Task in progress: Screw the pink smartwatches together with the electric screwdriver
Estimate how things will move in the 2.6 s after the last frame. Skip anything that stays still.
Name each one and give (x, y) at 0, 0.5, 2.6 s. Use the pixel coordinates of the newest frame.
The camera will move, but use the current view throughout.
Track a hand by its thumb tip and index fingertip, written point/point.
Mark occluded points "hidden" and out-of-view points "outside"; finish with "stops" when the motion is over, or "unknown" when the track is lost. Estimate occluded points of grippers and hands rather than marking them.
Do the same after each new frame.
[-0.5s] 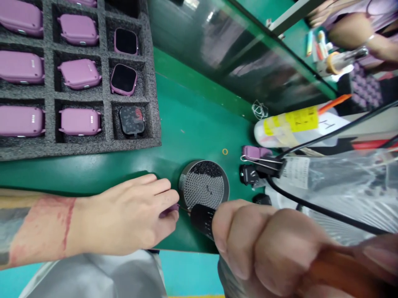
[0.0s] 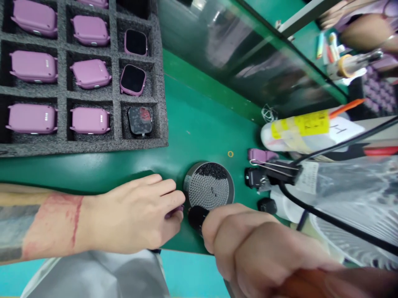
left hand: (176, 216)/(163, 221) (173, 216)/(166, 220) (171, 215)/(171, 216)

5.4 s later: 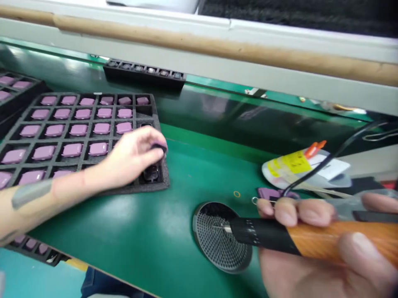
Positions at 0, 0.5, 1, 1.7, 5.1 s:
orange electric screwdriver: (317, 238) (354, 264) (340, 267) (294, 256) (253, 277)
pink smartwatch: (158, 150) (144, 114) stops
pink smartwatch: (142, 101) (142, 99) (192, 189) (185, 245) (175, 241)
left hand: (164, 148)/(162, 144) (153, 98)/(147, 98) (193, 190)/(190, 194) (188, 267)/(188, 258) (189, 265)/(180, 268)
right hand: (329, 220)/(359, 195) (348, 254)/(360, 226) (281, 238)/(303, 234) (248, 241)/(262, 233) (252, 286)/(266, 269)

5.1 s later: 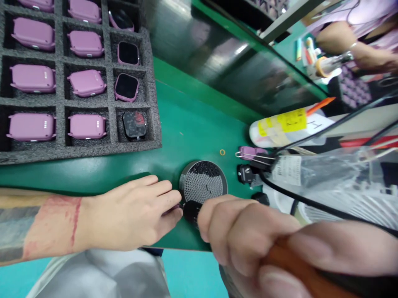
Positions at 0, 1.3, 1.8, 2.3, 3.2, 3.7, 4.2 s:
orange electric screwdriver: (292, 261) hidden hidden (358, 245) (315, 256) (296, 261) (301, 254)
left hand: (174, 216)/(165, 218) (168, 214)/(168, 214) (172, 214)/(163, 217) (156, 220)/(161, 223) (166, 215)/(167, 216) (174, 216)/(164, 219) (172, 217)/(168, 215)

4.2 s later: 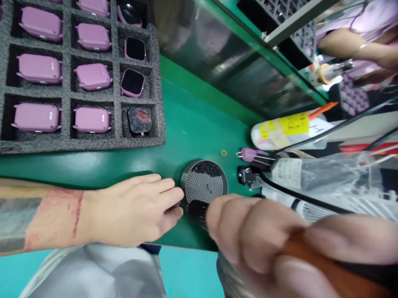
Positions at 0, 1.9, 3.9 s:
pink smartwatch: (173, 207) hidden outside
pink smartwatch: hidden (181, 37) (170, 205)
left hand: (173, 214)/(168, 211) (181, 8)/(182, 29) (173, 215)/(168, 213)
right hand: (290, 250)/(323, 247) (315, 203)/(354, 191) unknown

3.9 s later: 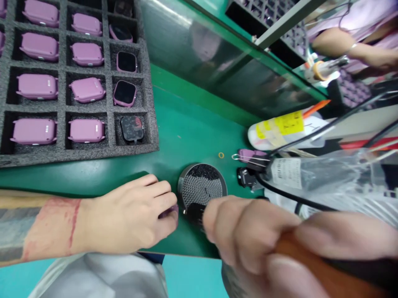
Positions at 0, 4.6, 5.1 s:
pink smartwatch: (168, 212) hidden (175, 217)
left hand: (172, 222)/(166, 220) (181, 217)/(163, 210) (178, 216)/(161, 211)

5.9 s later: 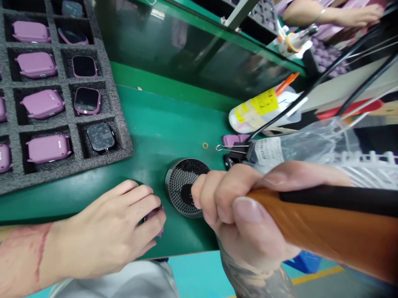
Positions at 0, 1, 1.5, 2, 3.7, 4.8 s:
orange electric screwdriver: (302, 219) hidden hidden (291, 225) (250, 257) (333, 175)
pink smartwatch: (154, 219) (160, 215) (159, 214) (162, 214) (159, 215) (43, 1)
left hand: (163, 229)/(160, 221) (156, 219)/(159, 220) (160, 218)/(150, 227) (155, 222)/(155, 225) (161, 220)/(150, 226) (72, 8)/outside

